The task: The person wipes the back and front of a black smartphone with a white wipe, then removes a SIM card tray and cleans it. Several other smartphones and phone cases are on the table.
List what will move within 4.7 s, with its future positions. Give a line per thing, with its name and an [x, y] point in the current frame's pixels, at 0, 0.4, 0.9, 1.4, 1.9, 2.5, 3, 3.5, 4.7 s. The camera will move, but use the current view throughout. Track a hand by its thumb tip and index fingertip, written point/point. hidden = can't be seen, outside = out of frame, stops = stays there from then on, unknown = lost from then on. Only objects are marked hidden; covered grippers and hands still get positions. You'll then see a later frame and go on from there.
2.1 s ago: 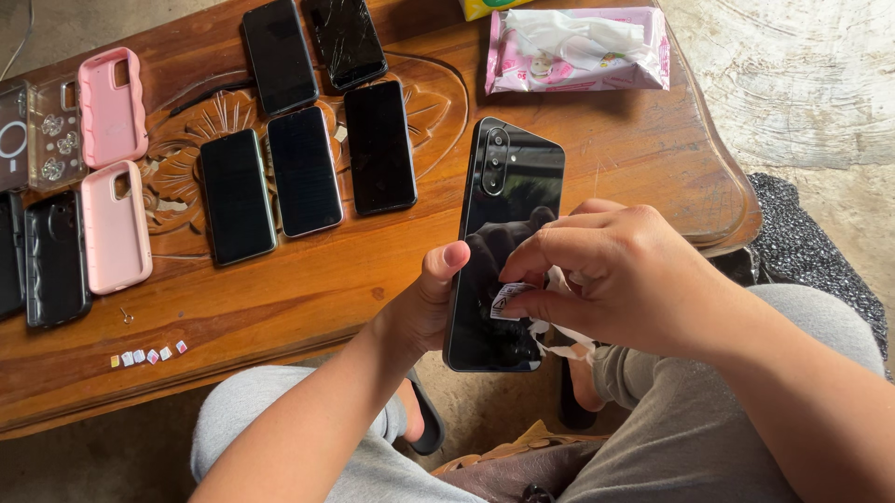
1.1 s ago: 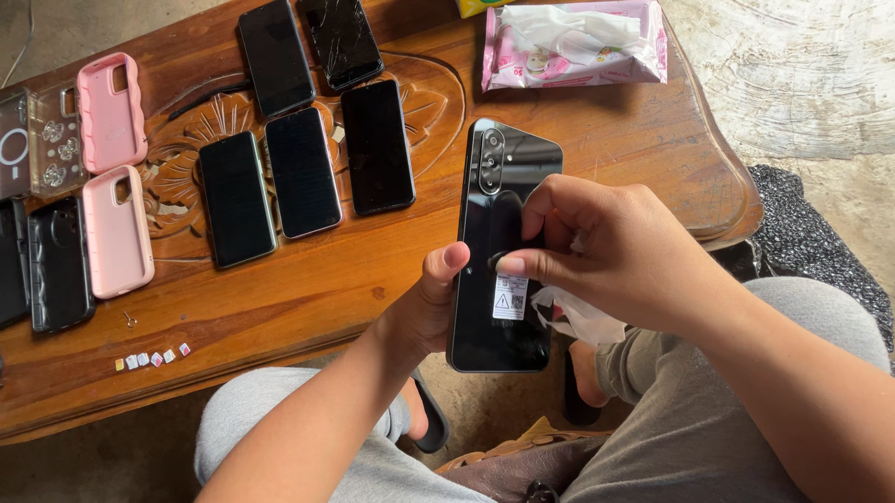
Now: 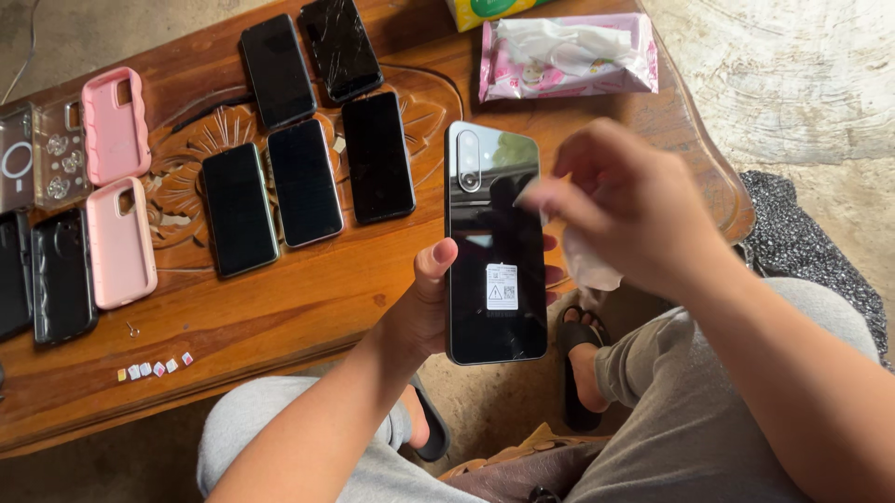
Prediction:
black smartphone with white sticker: [495, 243] [489, 228] [482, 230] [486, 242] [440, 221] [383, 248] [311, 200] [333, 173] [390, 227]
crumpled white wipe: [589, 261] [473, 283] [472, 271] [493, 160] [438, 268] [400, 263] [441, 203] [465, 204] [465, 204]
left hand: [441, 239]/[536, 227] [434, 217]/[528, 227] [426, 218]/[530, 219] [424, 239]/[527, 225] [378, 218]/[481, 197] [319, 244]/[431, 221] [241, 202]/[342, 164] [336, 195]/[354, 193] [344, 263]/[385, 178]
right hand: [531, 198]/[558, 173] [518, 275]/[500, 247] [508, 274]/[485, 244] [513, 179]/[516, 168] [494, 275]/[480, 278] [450, 290]/[426, 280] [463, 218]/[457, 213] [402, 211]/[384, 192] [458, 206]/[401, 251]

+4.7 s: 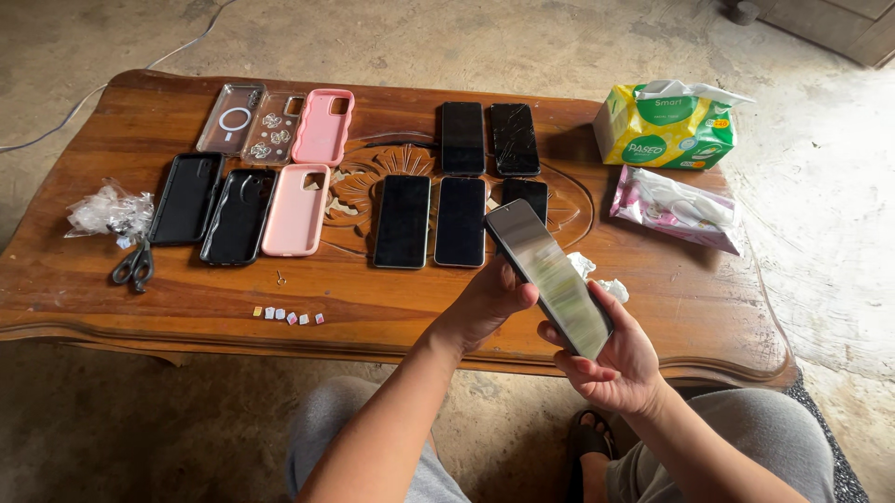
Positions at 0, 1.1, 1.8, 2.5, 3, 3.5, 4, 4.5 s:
black smartphone with white sticker: [548, 279] [370, 210] [356, 212] [393, 222] [485, 234] [587, 268] [634, 274] [583, 308]
left hand: [535, 291]/[549, 243] [306, 208]/[380, 174] [291, 216]/[364, 172] [358, 241]/[396, 184] [492, 253]/[472, 202] [602, 293]/[585, 251] [579, 257]/[606, 246] [541, 229]/[637, 276]
right hand: [596, 284]/[547, 300] [312, 279]/[302, 266] [362, 216]/[321, 202] [452, 236]/[416, 197] [595, 266]/[583, 270] [679, 260]/[673, 263] [708, 239]/[693, 227] [646, 211]/[634, 219]

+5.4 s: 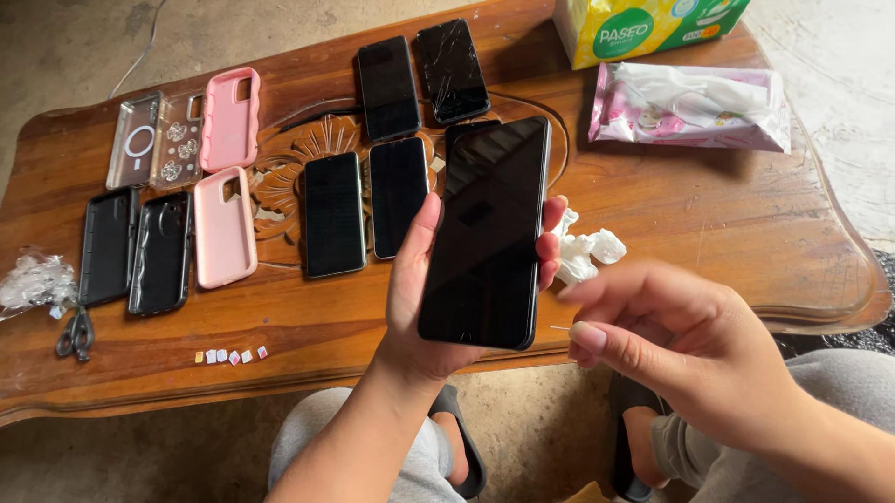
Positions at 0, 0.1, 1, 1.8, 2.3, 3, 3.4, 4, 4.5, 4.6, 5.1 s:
black smartphone with white sticker: [485, 233] [486, 233] [480, 230] [482, 229] [478, 224] [474, 221] [466, 218] [538, 235] [539, 204] [523, 211] [496, 217]
crumpled white wipe: [582, 251] [582, 251] [582, 251] [582, 251] [582, 251] [582, 251] [582, 251] [582, 251] [582, 251] [582, 251] [569, 194]
metal SIM ejector pin: [562, 328] [563, 331] [551, 336] [549, 336] [550, 333] [545, 327] [554, 318] [597, 296] [623, 283] stops
left hand: [435, 193]/[533, 180] [435, 192]/[535, 180] [418, 185]/[530, 178] [416, 186]/[528, 176] [398, 186]/[529, 181] [396, 184]/[521, 185] [386, 185]/[510, 181] [494, 196]/[569, 200] [493, 169]/[565, 165] [477, 178]/[550, 173] [448, 183]/[523, 178]
right hand: [596, 336]/[577, 308] [596, 335]/[597, 290] [582, 335]/[593, 302] [581, 335]/[592, 301] [578, 334]/[594, 306] [570, 328]/[583, 307] [583, 318]/[577, 292] [620, 281]/[622, 271] [631, 270]/[633, 265] [633, 255]/[636, 252] [582, 208]/[578, 192]

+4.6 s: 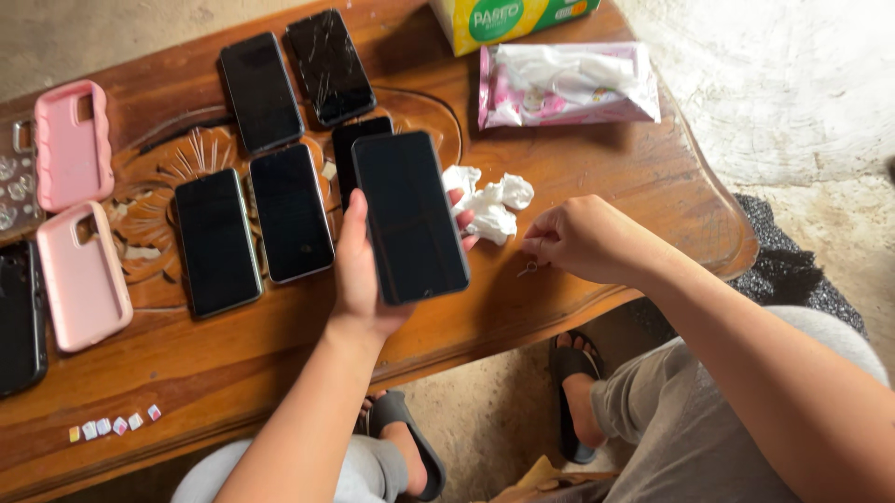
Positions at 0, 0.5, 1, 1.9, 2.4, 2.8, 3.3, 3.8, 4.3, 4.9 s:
black smartphone with white sticker: [410, 218] [381, 228] [388, 235] [389, 225] [394, 228] stops
crumpled white wipe: [487, 204] [453, 189] [530, 152] [542, 147] stops
left hand: [352, 190]/[432, 173] [320, 200]/[403, 182] [326, 204]/[406, 184] [324, 198]/[418, 182] [327, 200]/[425, 189] [333, 199]/[427, 188] [340, 201]/[433, 191] stops
right hand: [529, 244]/[532, 239] [475, 203]/[468, 187] [552, 150]/[545, 146] [467, 278]/[466, 293] [462, 281]/[469, 303] [459, 283]/[463, 306] [463, 287]/[460, 306] [469, 290]/[465, 311] [469, 281]/[456, 303] [465, 276]/[469, 310]

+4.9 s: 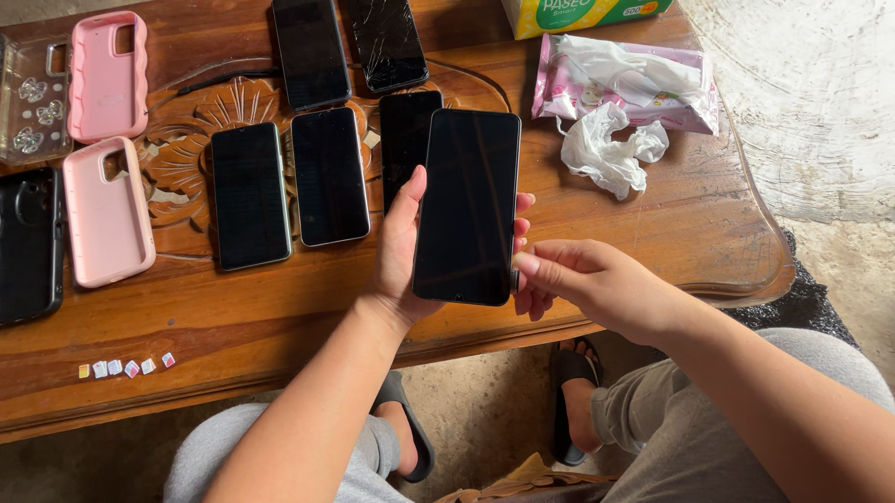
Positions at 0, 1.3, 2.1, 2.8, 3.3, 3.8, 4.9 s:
black smartphone with white sticker: [467, 207] [466, 197] [496, 263] [515, 250] [512, 243] [493, 264] [460, 268]
SIM card tray: [516, 279] [519, 266] [555, 136] hidden hidden hidden [501, 232]
left hand: [414, 164]/[506, 174] [421, 154]/[509, 165] [473, 206]/[547, 236] [502, 242]/[493, 218] [508, 316]/[464, 209] [474, 326]/[449, 235] [440, 330]/[426, 231]
right hand: [522, 263]/[518, 298] [539, 257]/[531, 281] [568, 136]/[558, 148] [578, 149]/[565, 159] [579, 160]/[570, 162] [608, 140]/[592, 149] [526, 227]/[507, 238]

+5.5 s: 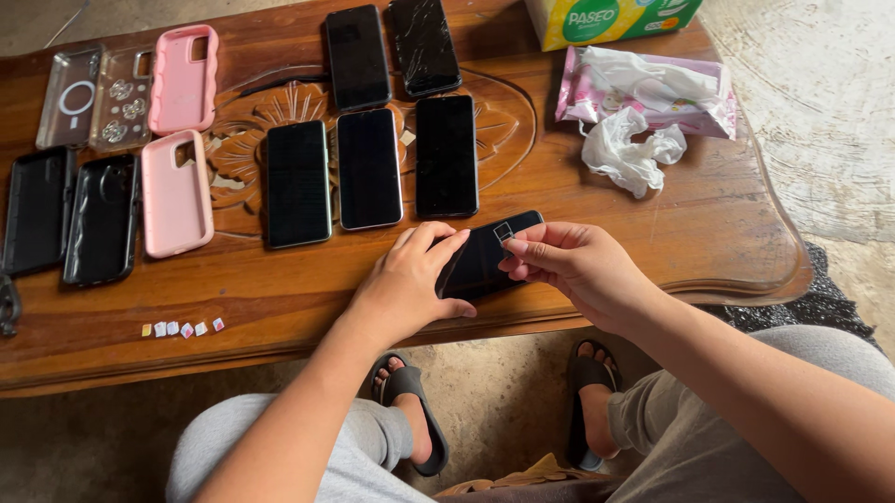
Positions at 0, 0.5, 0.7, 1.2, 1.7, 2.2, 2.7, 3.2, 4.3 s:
SIM card tray: [505, 235] [505, 237] [506, 235] [497, 239] [473, 247] [449, 248] [471, 238] [480, 234] [553, 238]
gold SIM card: [145, 330] [145, 330] [145, 330] [145, 330] [145, 330] [145, 330] hidden hidden [538, 228]
left hand: [473, 320]/[464, 233] [478, 315]/[470, 237] [477, 315]/[471, 239] [423, 241]/[422, 222] [313, 219]/[323, 207] [131, 335]/[108, 361] [136, 332]/[113, 370] [126, 349]/[111, 365] [531, 238]/[520, 224]
right hand: [520, 243]/[508, 247] [525, 241]/[510, 250] [526, 239]/[512, 248] [519, 244]/[506, 247] [485, 251]/[479, 259] [458, 250]/[456, 261] [483, 240]/[477, 249] [493, 235]/[485, 244] [582, 251]/[570, 224]

